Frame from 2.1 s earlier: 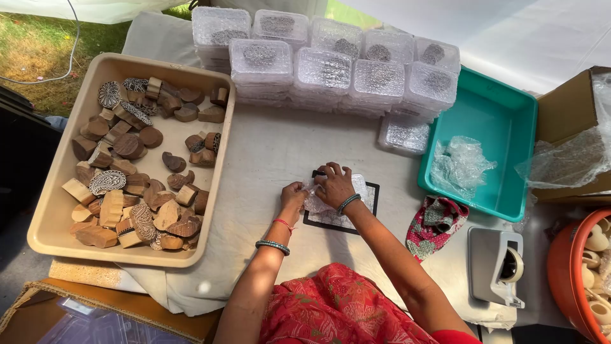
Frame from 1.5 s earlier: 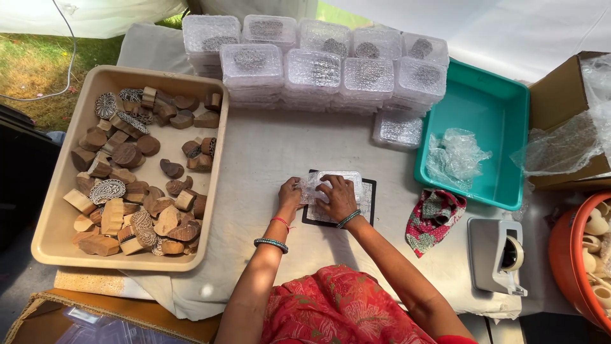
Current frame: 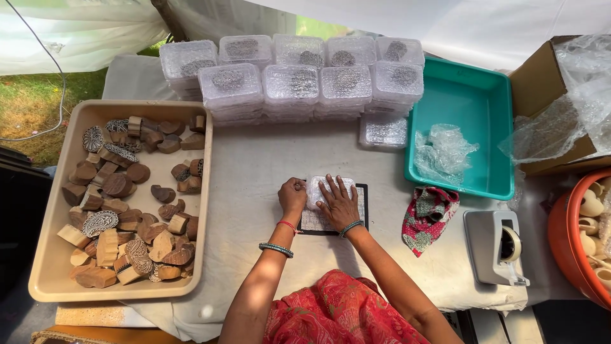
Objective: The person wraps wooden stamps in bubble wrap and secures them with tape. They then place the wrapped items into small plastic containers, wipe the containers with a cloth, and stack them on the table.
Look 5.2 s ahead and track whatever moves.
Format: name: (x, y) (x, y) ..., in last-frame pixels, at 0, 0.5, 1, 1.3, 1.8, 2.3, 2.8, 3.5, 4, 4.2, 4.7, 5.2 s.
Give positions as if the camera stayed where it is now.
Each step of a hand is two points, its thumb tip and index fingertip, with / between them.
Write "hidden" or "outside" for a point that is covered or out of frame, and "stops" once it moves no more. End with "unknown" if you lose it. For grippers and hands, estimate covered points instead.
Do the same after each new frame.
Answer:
left hand: (302, 185)/(303, 184) (308, 188)/(312, 190) (317, 207)/(310, 182) (295, 193)/(298, 179) (314, 197)/(314, 179) (314, 198)/(316, 182) (310, 203)/(313, 180) (313, 205)/(316, 185) (312, 206)/(316, 187) (312, 205)/(316, 185) (307, 202)/(312, 184) (311, 198)/(316, 181)
right hand: (316, 202)/(320, 182) (314, 203)/(324, 174) (316, 185)/(325, 180) (319, 185)/(323, 186) (319, 187)/(324, 187) (320, 202)/(318, 183) (319, 203)/(320, 185) (323, 205)/(321, 184) (323, 198)/(322, 181) (319, 201)/(318, 186) (380, 200)/(379, 194) (533, 265)/(533, 262)

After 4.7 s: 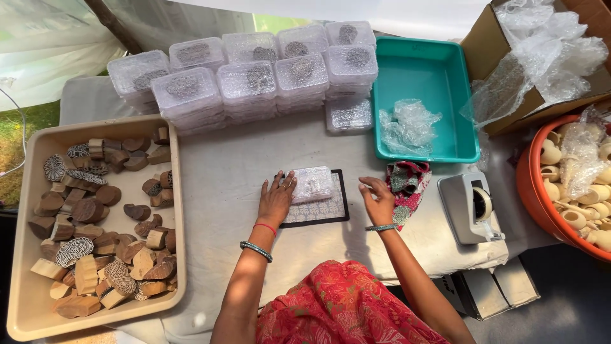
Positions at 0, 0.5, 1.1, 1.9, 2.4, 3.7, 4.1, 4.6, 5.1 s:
right hand: (361, 185)/(360, 179) (517, 228)/(517, 225) (491, 225)/(490, 225) (494, 242)/(491, 246) (508, 246)/(514, 247) (301, 170)/(309, 167) (305, 172)/(320, 161) (436, 193)/(438, 192) (502, 225)/(501, 222)

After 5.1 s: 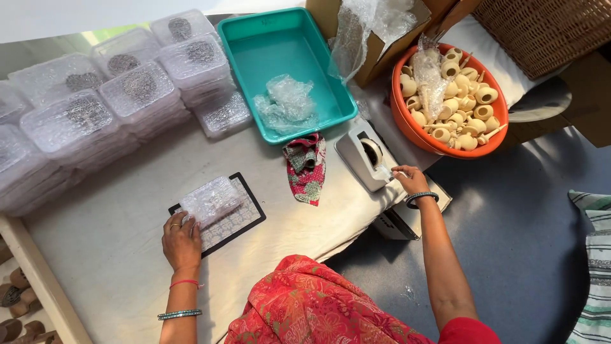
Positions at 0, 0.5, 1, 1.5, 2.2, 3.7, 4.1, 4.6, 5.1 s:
left hand: (197, 225)/(194, 220) (196, 224)/(194, 219) (195, 225)/(191, 221) (197, 227)/(191, 223) (200, 229)/(193, 225) (201, 227)/(194, 223) (200, 229)/(196, 221) (183, 217)/(179, 212) (176, 216)/(174, 212)
right hand: (393, 172)/(393, 169) (393, 170)/(394, 172) (394, 186)/(396, 192) (413, 209)/(418, 207) (197, 217)/(206, 213) (208, 216)/(202, 201) (255, 181)/(253, 173) (365, 188)/(363, 187) (229, 199)/(235, 183)

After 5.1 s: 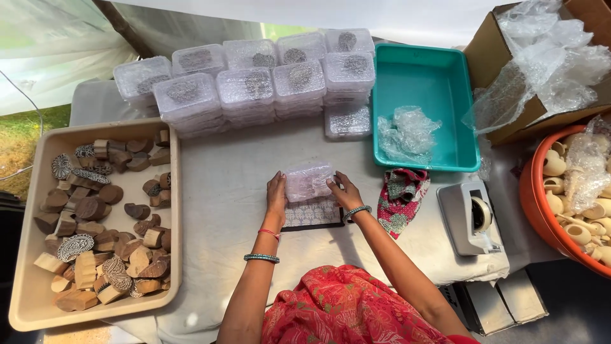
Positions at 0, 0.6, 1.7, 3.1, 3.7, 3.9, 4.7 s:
clear plastic container packed with bubble wrap: (309, 183) (310, 192) (307, 208) (272, 170) (198, 62) (193, 89) (313, 25)
left hand: (283, 176)/(280, 173) (286, 196)/(281, 188) (287, 204)/(284, 201) (241, 220)/(250, 219) (246, 226)/(255, 226) (253, 228)/(262, 230) (252, 232)/(260, 235)
right hand: (329, 181)/(338, 171) (331, 201)/(340, 177) (320, 219)/(332, 184) (299, 171)/(299, 175) (227, 69)/(232, 76) (221, 94)/(226, 102) (338, 33)/(340, 41)

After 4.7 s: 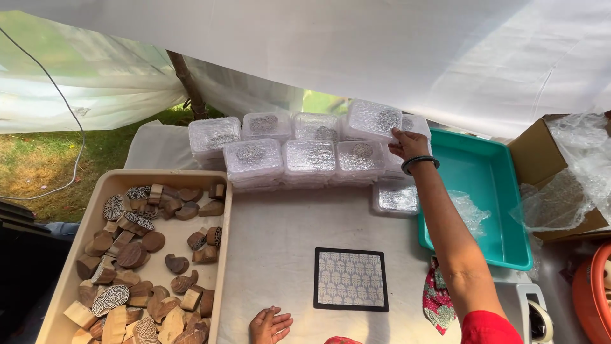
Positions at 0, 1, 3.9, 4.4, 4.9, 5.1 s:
red patterned cloth: (437, 296) (437, 296) hidden (457, 268) (459, 275) (487, 303)
left hand: (273, 306)/(279, 309) (273, 310)/(280, 314) outside outside outside outside/(234, 317)
right hand: (394, 129)/(393, 135) (394, 170)/(396, 167) unknown

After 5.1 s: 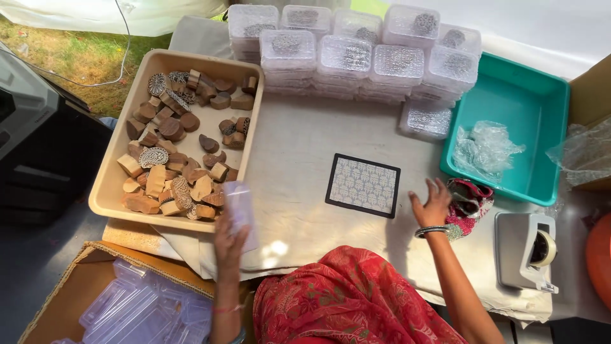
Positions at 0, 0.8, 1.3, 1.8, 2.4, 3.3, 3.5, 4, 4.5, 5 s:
empty clear hinged plastic container: (240, 216) (363, 197) (339, 190) (350, 190) (334, 172) (328, 168) (334, 164) (356, 193) (365, 179) (351, 200)
red patterned cloth: (467, 204) (467, 204) (467, 204) (438, 196) (368, 179) (352, 189) (364, 179) (392, 162) (376, 150) (372, 158)
left hand: (245, 231)/(228, 210) (326, 187)/(338, 184) (319, 183)/(327, 183) (328, 177)/(336, 177) (318, 165)/(331, 164) (311, 162)/(325, 161) (318, 161)/(330, 163) (349, 176)/(352, 165) (340, 149)/(353, 149) (335, 165)/(345, 168)
right hand: (408, 194)/(424, 178) (393, 202)/(378, 175) (379, 204)/(389, 180) (434, 194)/(443, 186) (347, 200)/(347, 190) (342, 200)/(342, 189) (344, 192)/(348, 182) (377, 168)/(378, 161) (362, 160)/(359, 143) (375, 165)/(368, 150)

